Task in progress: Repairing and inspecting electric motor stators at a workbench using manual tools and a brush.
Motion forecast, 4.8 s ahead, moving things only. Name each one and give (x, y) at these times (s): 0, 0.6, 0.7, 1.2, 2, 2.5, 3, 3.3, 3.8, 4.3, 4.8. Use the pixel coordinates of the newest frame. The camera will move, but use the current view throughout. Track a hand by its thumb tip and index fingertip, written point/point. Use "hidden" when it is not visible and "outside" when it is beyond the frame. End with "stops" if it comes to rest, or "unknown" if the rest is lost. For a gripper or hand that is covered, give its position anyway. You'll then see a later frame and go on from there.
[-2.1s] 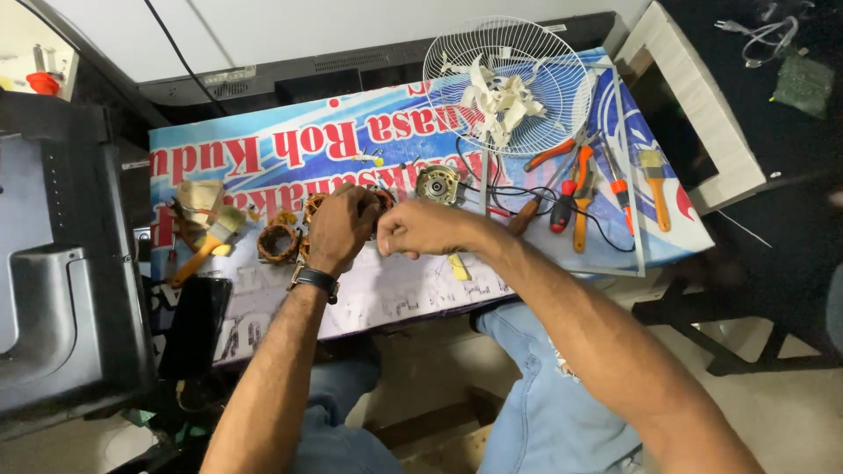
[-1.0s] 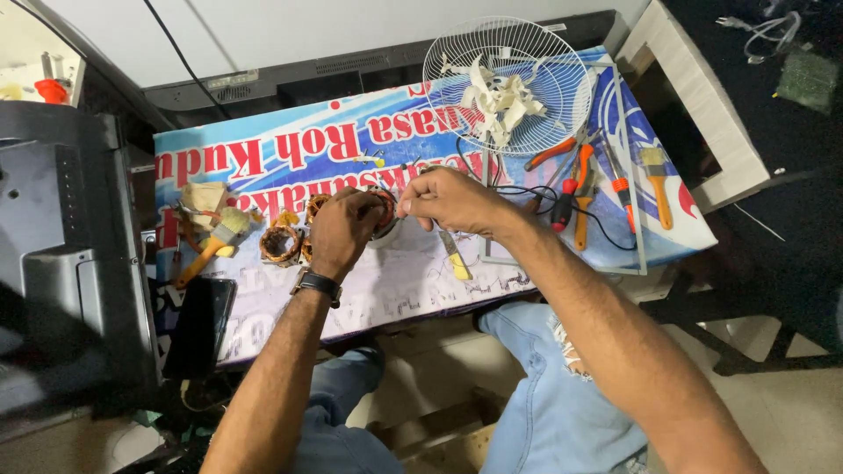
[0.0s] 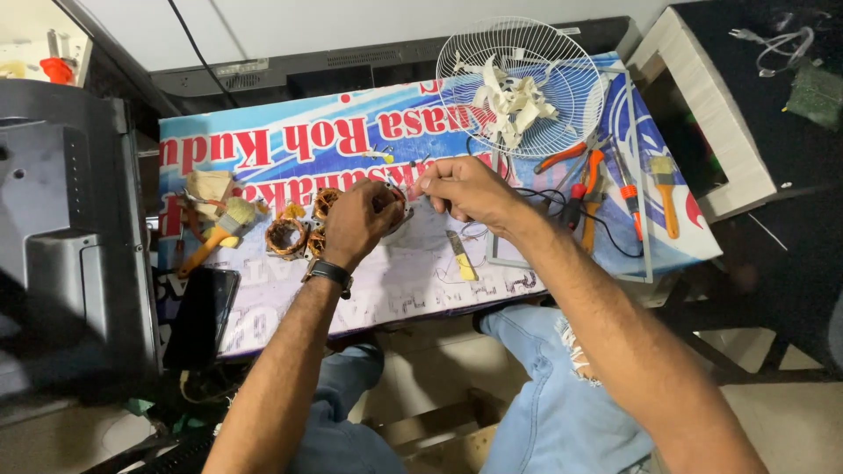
thin strand of wire: hidden hidden hidden hidden hidden hidden hidden hidden (352, 233) (401, 185) (396, 204)
left hand: (398, 208)/(392, 206) (394, 205)/(390, 202) (394, 206)/(389, 204) (398, 202)/(394, 206) (398, 206)/(390, 204) (394, 209)/(391, 205) (387, 204)/(390, 204) (382, 204)/(382, 201) (365, 192)/(368, 182) (392, 203)/(389, 160) (385, 189)/(385, 173)
right hand: (421, 184)/(417, 191) (425, 182)/(421, 188) (426, 180)/(422, 186) (430, 179)/(425, 183) (432, 178)/(428, 183) (439, 172)/(434, 178) (456, 171)/(453, 178) (444, 185)/(438, 187) (520, 129)/(482, 104) (417, 187)/(412, 178) (415, 218)/(410, 218)

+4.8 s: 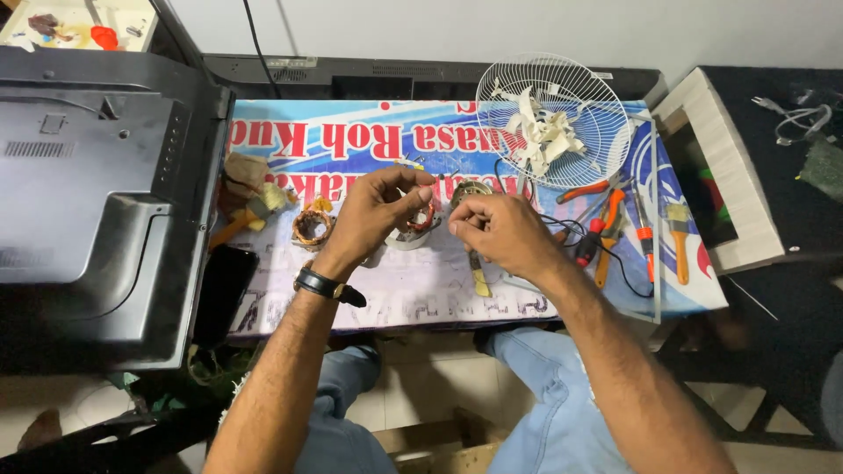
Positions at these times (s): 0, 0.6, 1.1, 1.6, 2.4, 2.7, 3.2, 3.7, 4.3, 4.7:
thin strand of wire: (441, 211) (436, 210) (460, 196) (433, 201) (422, 226) hidden hidden hidden hidden hidden
left hand: (435, 195)/(435, 180) (419, 189)/(416, 179) (448, 240)/(456, 231) (466, 297)/(452, 283) (457, 300)/(442, 295) (455, 303)/(442, 293) (453, 304)/(440, 291) (461, 302)/(446, 288) (467, 302)/(455, 287) (466, 303)/(455, 286)
right hand: (456, 226)/(451, 226) (457, 230)/(450, 231) (476, 186)/(468, 185) (439, 202)/(434, 195) (438, 189)/(438, 184) (430, 210)/(435, 210) (428, 206)/(437, 213) (424, 210)/(436, 209) (417, 213)/(429, 213) (414, 211)/(427, 213)

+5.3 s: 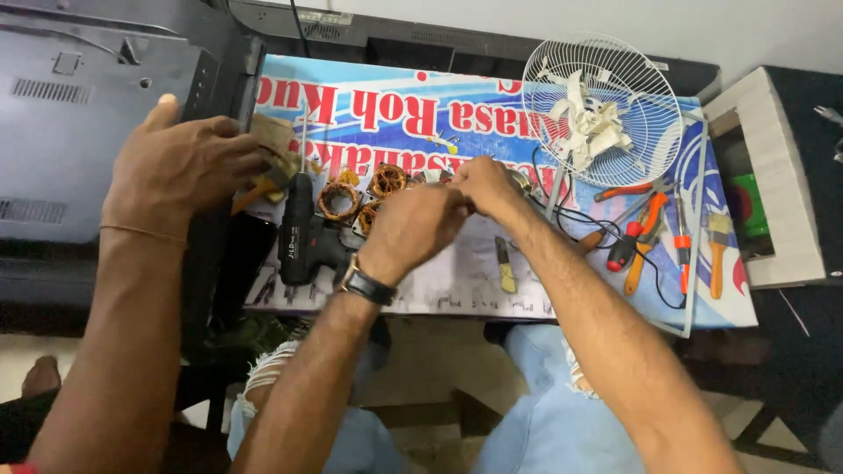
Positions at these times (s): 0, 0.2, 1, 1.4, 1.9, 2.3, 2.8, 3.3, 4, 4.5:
thin strand of wire: hidden hidden hidden hidden (534, 183) (605, 214) (604, 246) (589, 248) (566, 281) (598, 279)
left hand: (461, 217)/(458, 217) (423, 170)/(417, 171) (411, 121)/(412, 131) (437, 91)/(454, 94) (527, 165)/(540, 173) (480, 184)/(466, 155) (471, 234)/(462, 185) (457, 218)/(440, 169) (456, 215)/(432, 168) (443, 207)/(447, 174)
right hand: (447, 195)/(448, 197) (445, 190)/(451, 194) (452, 183)/(461, 188) (461, 188)/(456, 161) (517, 155)/(499, 160) (563, 161)/(528, 194) (553, 189)/(535, 235) (542, 195)/(539, 242) (524, 254)/(532, 285) (547, 249)/(534, 265)

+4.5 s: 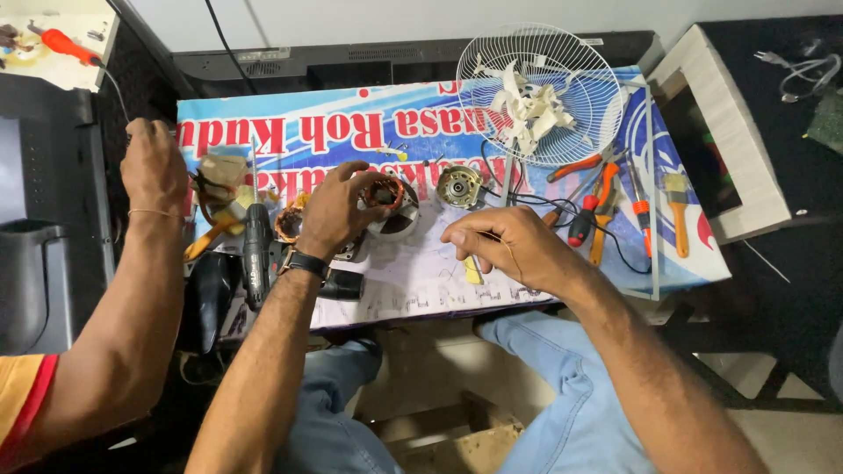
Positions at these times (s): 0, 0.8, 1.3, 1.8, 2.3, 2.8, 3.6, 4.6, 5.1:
thin strand of wire: (508, 254) hidden hidden hidden hidden hidden hidden (413, 229) (422, 237)
left hand: (386, 213)/(385, 180) (385, 214)/(382, 187) (386, 214)/(383, 186) (385, 208)/(381, 171) (387, 209)/(379, 171) (381, 200)/(366, 179) (397, 187)/(389, 198) (361, 180)/(359, 190) (380, 194)/(379, 203)
right hand: (455, 235)/(450, 252) (488, 231)/(472, 241) (466, 232)/(449, 245) (466, 255)/(449, 260) (473, 256)/(459, 263) (468, 264)/(459, 261) (465, 282)/(465, 302) (477, 277)/(463, 285) (478, 266)/(456, 269)

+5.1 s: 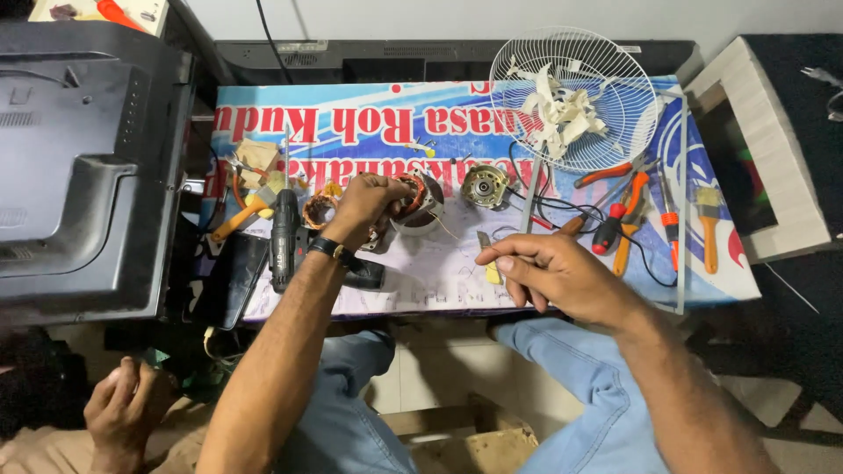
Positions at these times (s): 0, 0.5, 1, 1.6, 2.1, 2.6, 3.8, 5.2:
motor stator with red copper windings: (410, 195) (434, 187) (446, 195) (449, 199) (452, 197) (456, 200) (432, 210) (437, 219)
thin strand of wire: (448, 230) (413, 253) (455, 249) (459, 255) (460, 250) (458, 255) hidden hidden
left hand: (406, 188)/(404, 197) (427, 177)/(424, 187) (442, 184)/(441, 193) (446, 188)/(443, 197) (444, 188)/(444, 195) (450, 191)/(448, 201) (433, 208)/(433, 214) (440, 226)/(439, 241)
right hand: (502, 263)/(480, 265) (491, 230)/(476, 231) (474, 220)/(467, 238) (476, 213)/(467, 234) (479, 216)/(474, 240) (471, 214)/(466, 237) (449, 231)/(446, 234) (445, 243)/(441, 248)

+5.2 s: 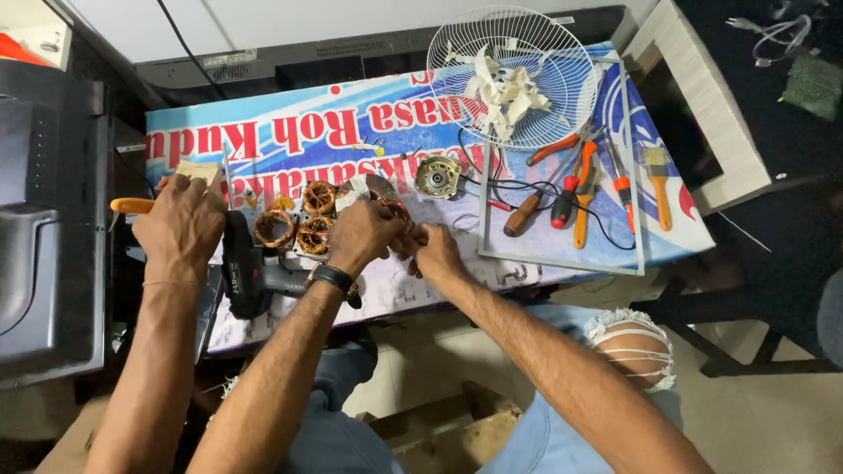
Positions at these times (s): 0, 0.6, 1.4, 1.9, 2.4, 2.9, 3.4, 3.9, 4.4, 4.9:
motor stator with red copper windings: (393, 221) (387, 214) (381, 215) (381, 217) (385, 220) (385, 221) (389, 221) (391, 227) (386, 226) (363, 210)
left hand: (397, 228)/(399, 243) (389, 218)/(391, 220) (384, 216)/(388, 223) (385, 220)/(386, 226) (383, 223)/(387, 228) (383, 224)/(389, 229) (390, 233)/(395, 228) (396, 237)/(399, 249) (383, 232)/(391, 238) (359, 213)/(368, 223)
right hand: (405, 244)/(402, 249) (408, 233)/(410, 228) (394, 220)/(398, 217) (392, 224)/(395, 221) (392, 204)/(395, 206) (438, 165)/(442, 167) (427, 185)/(435, 186) (384, 196)/(392, 197) (416, 173)/(415, 165) (377, 211)/(383, 198)

